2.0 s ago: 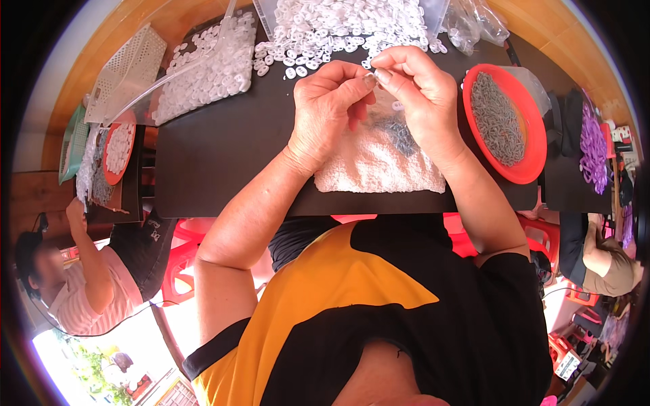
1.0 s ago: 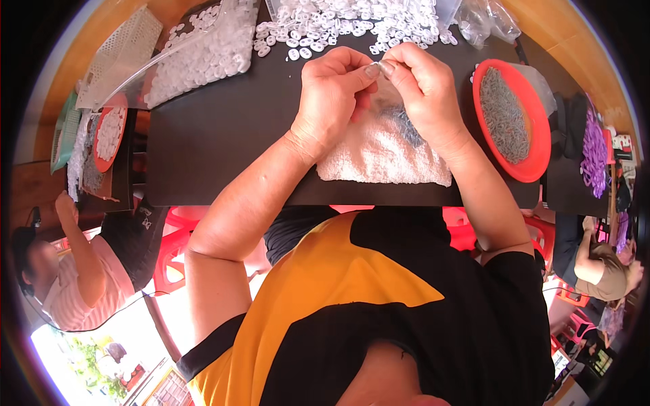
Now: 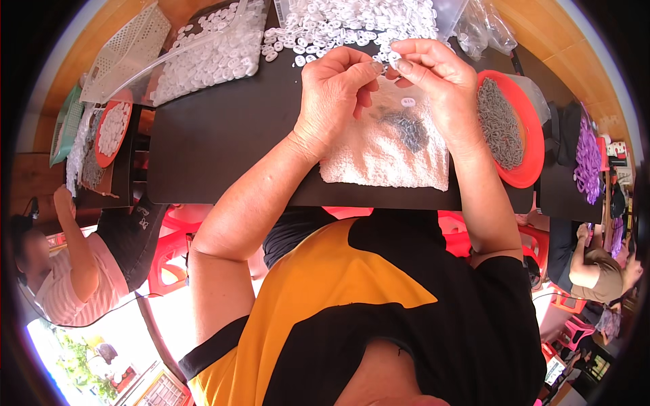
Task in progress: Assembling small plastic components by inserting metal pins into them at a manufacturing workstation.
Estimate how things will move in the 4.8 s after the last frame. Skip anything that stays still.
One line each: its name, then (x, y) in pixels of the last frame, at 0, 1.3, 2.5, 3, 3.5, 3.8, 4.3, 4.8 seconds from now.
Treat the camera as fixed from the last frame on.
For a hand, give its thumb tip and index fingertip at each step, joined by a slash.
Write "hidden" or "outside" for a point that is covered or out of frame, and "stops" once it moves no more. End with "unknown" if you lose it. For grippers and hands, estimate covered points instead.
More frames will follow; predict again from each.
white oval plastic piece: (393, 60) (390, 70) (389, 87) (383, 87) (391, 83) (388, 91) (388, 99) (384, 90)
left hand: (378, 65)/(375, 72) (390, 82)/(384, 61) (404, 108)/(395, 82) (398, 103)/(387, 81) (402, 100)/(392, 73) (401, 115)/(388, 84) (402, 117)/(385, 99) (400, 108)/(387, 90)
right hand: (401, 63)/(395, 49) (405, 66)/(395, 61) (400, 81)/(394, 101) (397, 79)/(386, 95) (401, 73)/(396, 91) (398, 81)/(392, 99) (395, 89)/(389, 103) (395, 81)/(391, 99)

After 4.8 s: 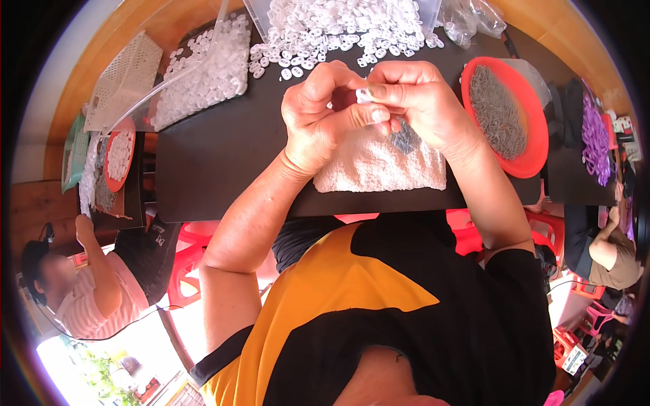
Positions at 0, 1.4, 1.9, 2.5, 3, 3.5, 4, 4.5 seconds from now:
white oval plastic piece: (364, 95) hidden (374, 71) (370, 73) (374, 65) stops
left hand: (383, 111)/(367, 95) (349, 67)/(352, 72) (363, 72)/(363, 77) (360, 73)/(362, 80) (355, 69)/(355, 77) (360, 72)/(358, 79) stops
right hand: (374, 85)/(373, 103) (385, 63)/(380, 60) (381, 71)/(382, 67) (377, 73)/(379, 70) (383, 66)/(374, 53) (381, 67)/(372, 57) (382, 62)/(372, 61) (381, 64)/(375, 71)

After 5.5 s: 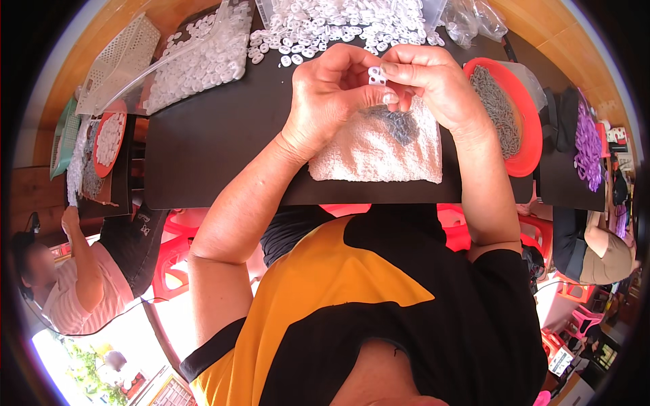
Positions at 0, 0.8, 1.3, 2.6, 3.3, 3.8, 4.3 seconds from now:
white oval plastic piece: (377, 75) (373, 83) (368, 85) (368, 74) (369, 71) (369, 75) (364, 84)
left hand: (391, 94)/(378, 67) (394, 103)/(382, 76) (386, 98)/(371, 88) (382, 91)/(370, 67) (381, 86)/(372, 68) (379, 89)/(368, 71) (378, 99)/(360, 81)
right hand: (387, 65)/(383, 80) (385, 72)/(384, 93) (381, 75)/(375, 94) (381, 65)/(371, 75) (384, 63)/(375, 75) (384, 65)/(375, 77) (377, 76)/(372, 88)

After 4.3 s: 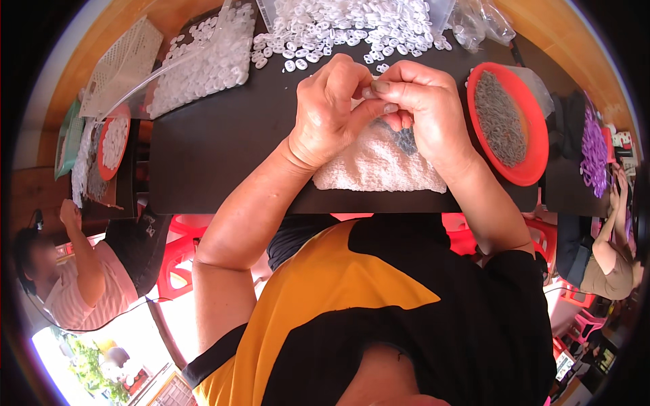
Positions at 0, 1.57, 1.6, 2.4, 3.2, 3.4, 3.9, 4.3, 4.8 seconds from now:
white oval plastic piece: (369, 91) (378, 76) (379, 75) (371, 82) (372, 78) (374, 77) (377, 75) (369, 64) (466, 30)
left hand: (383, 107)/(365, 88) (383, 91)/(374, 74) (384, 90)/(375, 73) (381, 93)/(370, 82) (364, 68)/(362, 78) (364, 67)/(367, 78) (365, 66)/(373, 78) (364, 66)/(369, 72) (360, 75)/(359, 81)
right hand: (382, 84)/(377, 96) (391, 69)/(384, 79) (392, 69)/(384, 79) (383, 75)/(377, 87) (374, 88)/(378, 71) (377, 87)/(379, 71) (383, 82)/(383, 72) (376, 71)/(376, 63) (477, 36)/(479, 34)

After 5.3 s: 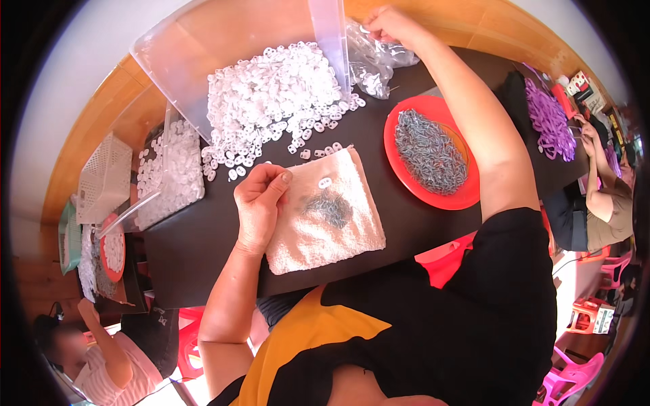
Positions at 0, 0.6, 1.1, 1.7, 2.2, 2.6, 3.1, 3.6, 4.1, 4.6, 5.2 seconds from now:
left hand: (285, 176)/(285, 179) (286, 179)/(286, 180) (289, 176)/(289, 178) (286, 180)/(287, 181) (293, 176)/(291, 177) (292, 171)/(290, 173) (277, 158)/(278, 163) (278, 158)/(279, 162) (280, 161)/(279, 164) (283, 163)/(283, 166) (283, 164)/(284, 166)
right hand: (365, 25)/(365, 27) (360, 48)/(348, 48) (367, 26)/(350, 13) (344, 65)/(339, 62) (351, 86)/(345, 87) (340, 113)/(335, 111) (316, 132)/(305, 132) (305, 140)/(298, 136) (306, 144)/(300, 142) (309, 137)/(304, 134) (310, 145)/(310, 137)

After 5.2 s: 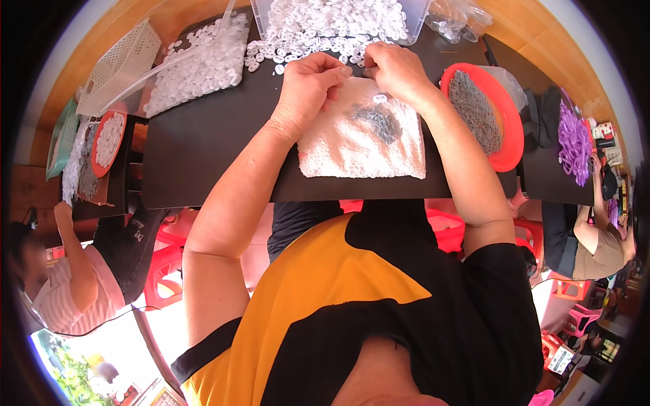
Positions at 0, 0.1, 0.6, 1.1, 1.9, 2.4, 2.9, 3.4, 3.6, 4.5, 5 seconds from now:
small metal pin: hidden (361, 66) (348, 69) (341, 68) (354, 79) (353, 78) (351, 77) (360, 70) (361, 74) (368, 56) (362, 59)
left hand: (349, 70)/(346, 74) (346, 67)/(345, 72) (339, 59)/(347, 74) (336, 61)/(343, 64) (347, 79)/(346, 79) (334, 93)/(333, 89) (341, 77)/(337, 77) (352, 75)/(355, 77) (353, 75)/(354, 80) (357, 54)/(363, 51) (353, 60)/(356, 59)
right hand: (369, 70)/(371, 63) (367, 69)/(369, 63) (355, 70)/(358, 66) (349, 67)/(345, 60) (367, 98)/(366, 96) (370, 84)/(367, 82) (364, 80)/(361, 76) (371, 71)/(364, 59) (374, 72)/(364, 62) (381, 60)/(381, 56) (376, 62)/(374, 58)

